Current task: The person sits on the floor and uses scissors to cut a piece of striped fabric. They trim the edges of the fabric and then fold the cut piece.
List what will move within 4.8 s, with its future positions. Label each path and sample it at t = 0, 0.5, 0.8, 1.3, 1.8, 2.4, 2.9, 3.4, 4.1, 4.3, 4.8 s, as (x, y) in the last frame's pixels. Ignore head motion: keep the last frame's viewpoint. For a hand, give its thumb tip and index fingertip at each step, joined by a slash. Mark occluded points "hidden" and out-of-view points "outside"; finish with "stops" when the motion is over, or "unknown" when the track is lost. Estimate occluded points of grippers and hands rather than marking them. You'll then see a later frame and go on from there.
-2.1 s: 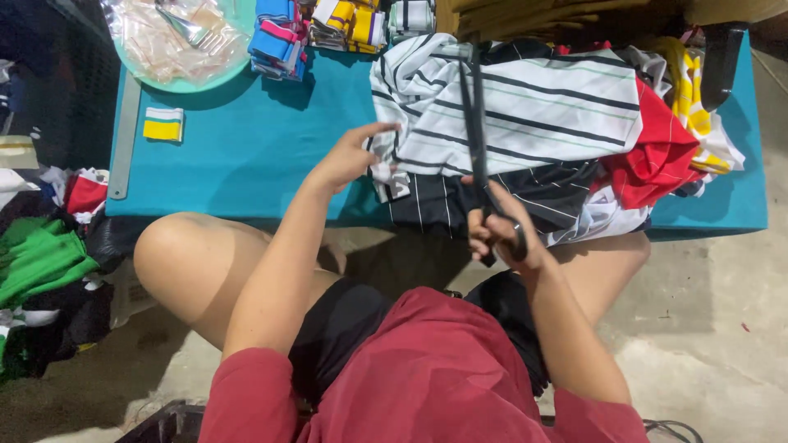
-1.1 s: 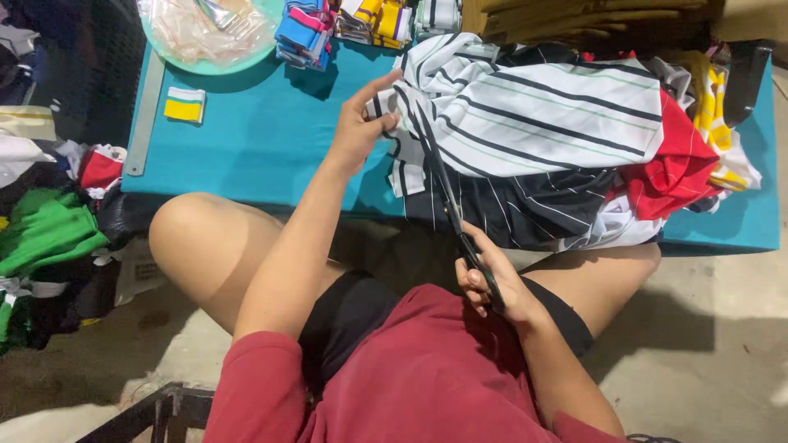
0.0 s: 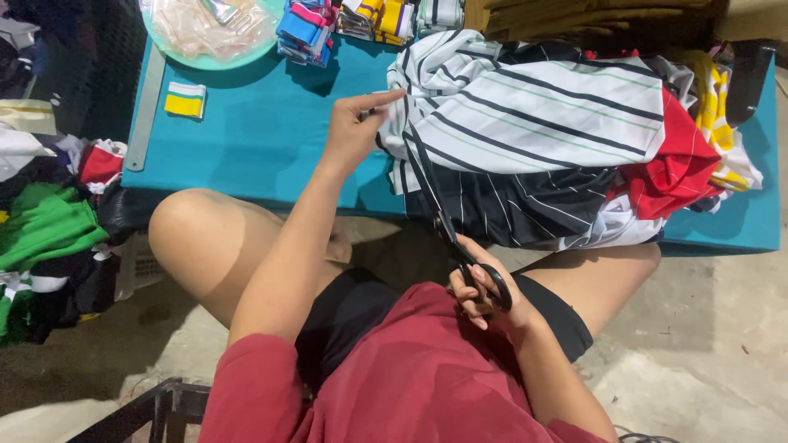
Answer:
large black scissors: (443, 224) (444, 235) (449, 227) (443, 218) (433, 202) (432, 198) (433, 198) (435, 198) (430, 204) (430, 202) (432, 197)
left hand: (378, 116)/(402, 92) (368, 131)/(398, 119) (388, 139)/(403, 88) (391, 140)/(406, 88) (403, 152)/(405, 78) (410, 163)/(407, 81) (411, 166)/(411, 83) (411, 167)/(410, 82) (407, 137)/(401, 76) (408, 154)/(403, 70) (417, 162)/(410, 76)
right hand: (475, 263)/(443, 233) (474, 276)/(444, 250) (475, 273)/(446, 239) (463, 269)/(437, 225) (442, 262)/(430, 209) (429, 259)/(431, 204) (426, 253)/(433, 207) (427, 255)/(433, 209) (431, 261)/(427, 213) (431, 259)/(429, 210) (430, 255)/(431, 204)

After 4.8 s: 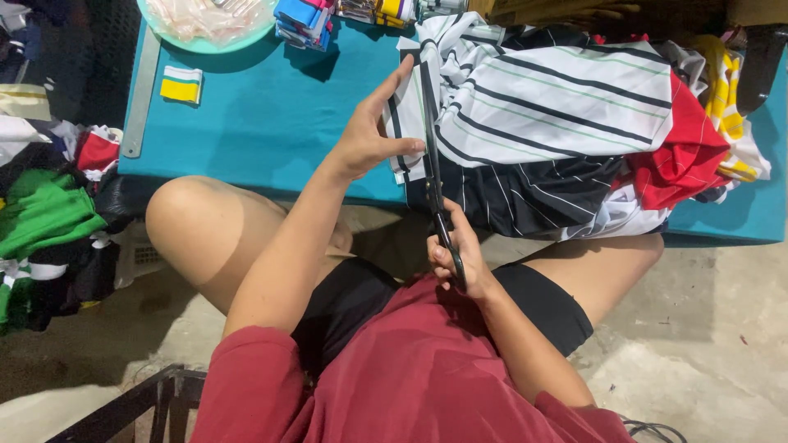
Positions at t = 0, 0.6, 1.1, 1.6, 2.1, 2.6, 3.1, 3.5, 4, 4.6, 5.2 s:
large black scissors: (435, 188) (433, 190) (435, 190) (435, 195) (433, 193) (434, 189) (433, 190) (433, 191) (537, 204) (550, 67) outside
white fabric with black and green stripes: (536, 96) (535, 97) (536, 97) (533, 96) (533, 95) (533, 96) (533, 95) (533, 96) (516, 92) (530, 103) (609, 46)
left hand: (420, 153)/(413, 63) (420, 155)/(413, 63) (420, 156)/(415, 65) (405, 128)/(401, 57) (416, 145)/(402, 49) (418, 149)/(410, 67) (418, 150)/(412, 67) (413, 129)/(409, 69) (358, 109)/(357, 60) (441, 162)/(457, 151) outside
right hand: (433, 248)/(434, 196) (426, 245)/(435, 198) (426, 247)/(434, 199) (431, 249)/(434, 204) (429, 248)/(432, 201) (425, 246)/(435, 200) (425, 247)/(436, 200) (427, 247)/(433, 199) (514, 262)/(546, 213) (545, 123)/(572, 76) (755, 90)/outside

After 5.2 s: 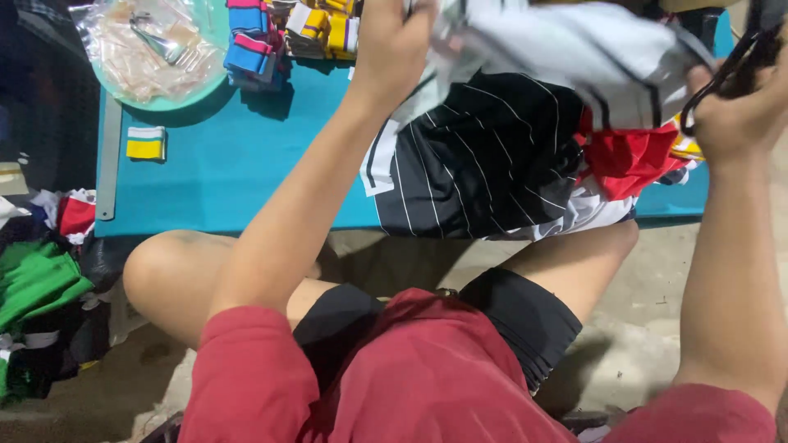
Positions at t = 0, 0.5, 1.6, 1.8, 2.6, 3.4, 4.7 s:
large black scissors: (751, 43) (655, 71) (472, 112) (471, 115) (457, 159) (451, 177) (420, 234)
white fabric with black and green stripes: (548, 49) (502, 114) stops
left hand: (427, 5)/outside (359, 166)/(397, 159) (372, 149)/(387, 138) (368, 140)/(390, 132) (379, 158)/(394, 149) (385, 144)/(396, 115) (370, 144)/(365, 85)
right hand: (704, 71)/(765, 22) (623, 129)/(667, 84) (454, 170)/(482, 131) (454, 170)/(481, 131) (461, 197)/(455, 170) (451, 217)/(448, 188) (454, 275)/(418, 248)

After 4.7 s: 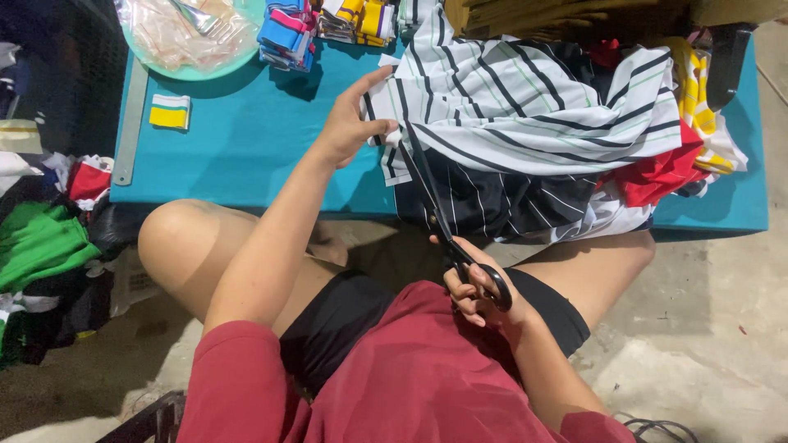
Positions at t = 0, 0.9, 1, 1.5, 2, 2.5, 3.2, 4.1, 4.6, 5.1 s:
large black scissors: (440, 224) (427, 194) (426, 193) (427, 194) (426, 197) (421, 200) (430, 191) (431, 194) (497, 205) (559, 89)
left hand: (391, 131)/(391, 72) (408, 151)/(405, 75) (409, 153)/(406, 76) (410, 156)/(406, 74) (409, 144)/(406, 77) (397, 134)/(394, 68) (414, 162)/(403, 78) (414, 167)/(406, 79) (353, 116)/(353, 71) (445, 190)/(449, 161)
right hand: (473, 266)/(435, 239) (427, 246)/(420, 207) (425, 247)/(420, 208) (421, 249)/(421, 207) (419, 250)/(421, 209) (418, 254)/(417, 215) (425, 246)/(424, 206) (422, 246)/(426, 207) (493, 262)/(518, 218) (537, 146)/(578, 99)

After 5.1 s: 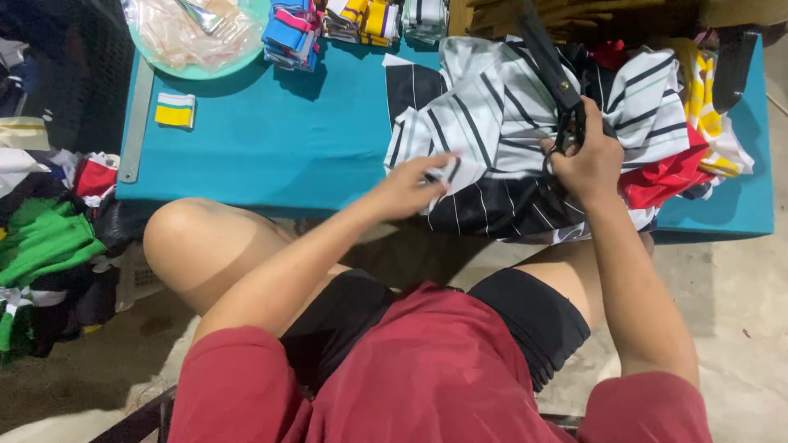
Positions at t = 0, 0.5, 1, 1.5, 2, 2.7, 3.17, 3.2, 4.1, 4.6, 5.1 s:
large black scissors: (563, 89) (595, 91) (624, 102) (626, 102) (671, 87) (511, 192) (470, 205) (469, 205) (443, 216) (436, 199) (435, 200)
white fabric with black and green stripes: (523, 113) (527, 117) (511, 107) (512, 103) (519, 101) (533, 112) (539, 112) (539, 112) (534, 109) (542, 110) (542, 110)
left hand: (446, 191)/(451, 161) (443, 122)/(446, 113) (380, 97)/(353, 100) (400, 127)/(358, 76) (394, 125)/(402, 97) (385, 142)/(402, 85) (404, 137)/(415, 121) (408, 133)/(417, 119) (409, 152)/(416, 88) (417, 160)/(417, 83) (415, 163)/(416, 83)
right hand: (541, 146)/(582, 100) (551, 139)/(604, 111) (574, 138)/(629, 123) (574, 135)/(627, 121) (611, 114)/(673, 97) (492, 252)/(493, 206) (471, 250)/(458, 218) (472, 250)/(458, 218) (454, 259)/(432, 225) (435, 250)/(424, 210) (429, 253)/(425, 215)

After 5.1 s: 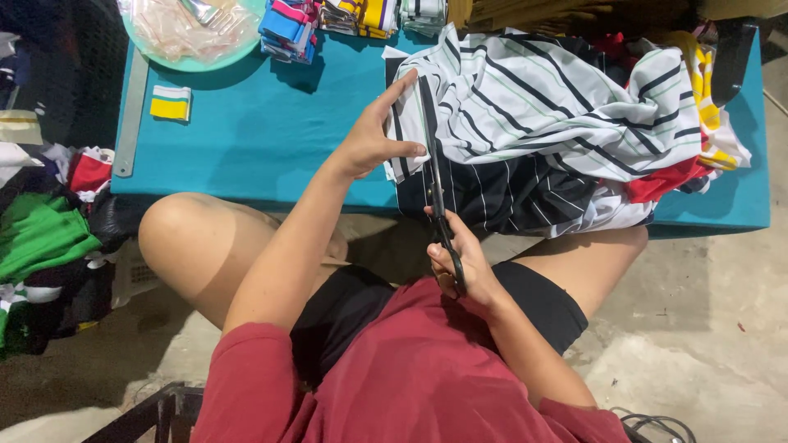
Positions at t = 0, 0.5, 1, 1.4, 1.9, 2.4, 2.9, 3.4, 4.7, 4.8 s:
large black scissors: (437, 194) (434, 197) (437, 192) (437, 193) (432, 198) (434, 193) (432, 197) (438, 195) (459, 228) (482, 222)
left hand: (416, 157)/(418, 77) (416, 133)/(417, 79) (416, 155)/(418, 71) (417, 157)/(417, 73) (410, 125)/(417, 81) (414, 157)/(419, 73) (413, 134)/(417, 78) (410, 156)/(418, 70) (373, 106)/(386, 89) (380, 112)/(390, 98)
right hand: (432, 246)/(426, 210) (424, 249)/(425, 209) (429, 246)/(424, 209) (428, 245)/(425, 210) (424, 252)/(422, 214) (429, 248)/(424, 210) (425, 251)/(423, 213) (430, 251)/(425, 211) (471, 283)/(473, 231) (486, 280)/(496, 231)

